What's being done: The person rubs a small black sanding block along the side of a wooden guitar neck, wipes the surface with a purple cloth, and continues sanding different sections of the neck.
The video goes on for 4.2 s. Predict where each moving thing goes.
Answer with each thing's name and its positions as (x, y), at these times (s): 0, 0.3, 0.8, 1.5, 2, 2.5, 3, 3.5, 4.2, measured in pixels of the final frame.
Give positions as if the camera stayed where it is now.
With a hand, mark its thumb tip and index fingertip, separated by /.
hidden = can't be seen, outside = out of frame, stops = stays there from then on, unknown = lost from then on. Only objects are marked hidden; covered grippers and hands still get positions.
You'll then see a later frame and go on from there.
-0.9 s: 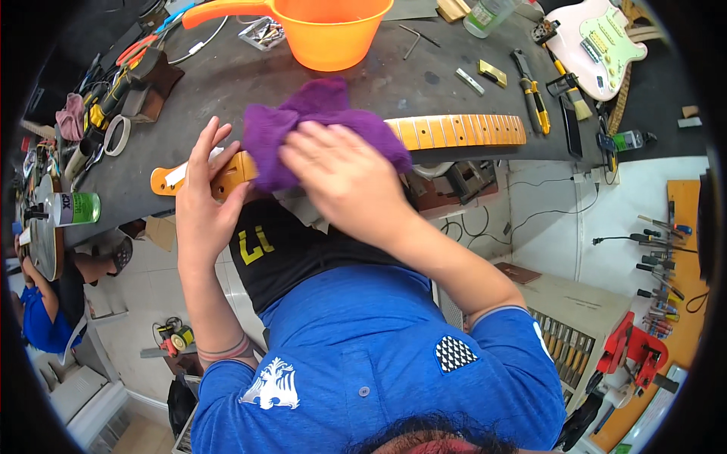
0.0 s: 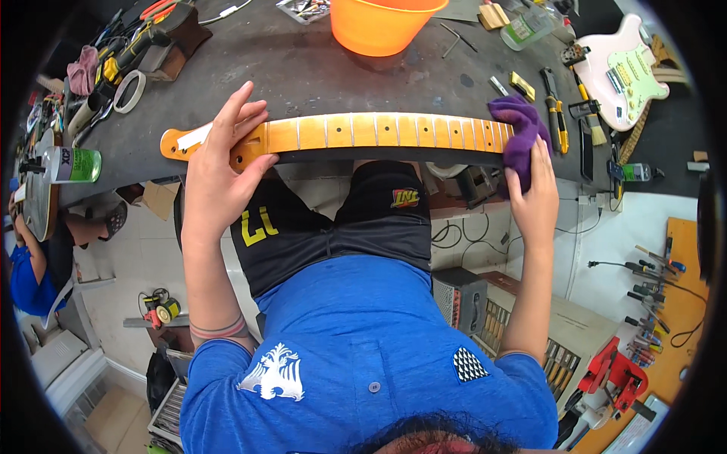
purple cloth: (523, 136) (526, 137) (384, 117) (351, 117) (514, 123) (336, 149) (227, 238) (364, 203) (217, 301)
left hand: (270, 156)/(249, 83) (271, 158)/(250, 86) (274, 154)/(255, 83) (261, 157)/(253, 90) (262, 157)/(254, 92) (291, 178)/(265, 110) (206, 231)/(222, 216) (338, 261)/(345, 247) (191, 250)/(145, 279)
right hand: (510, 165)/(534, 134) (520, 169)/(532, 142) (356, 154)/(352, 111) (321, 163)/(296, 128) (524, 171)/(523, 133) (366, 186)/(351, 147) (291, 263)/(256, 258) (378, 181)/(355, 161) (318, 260)/(294, 212)

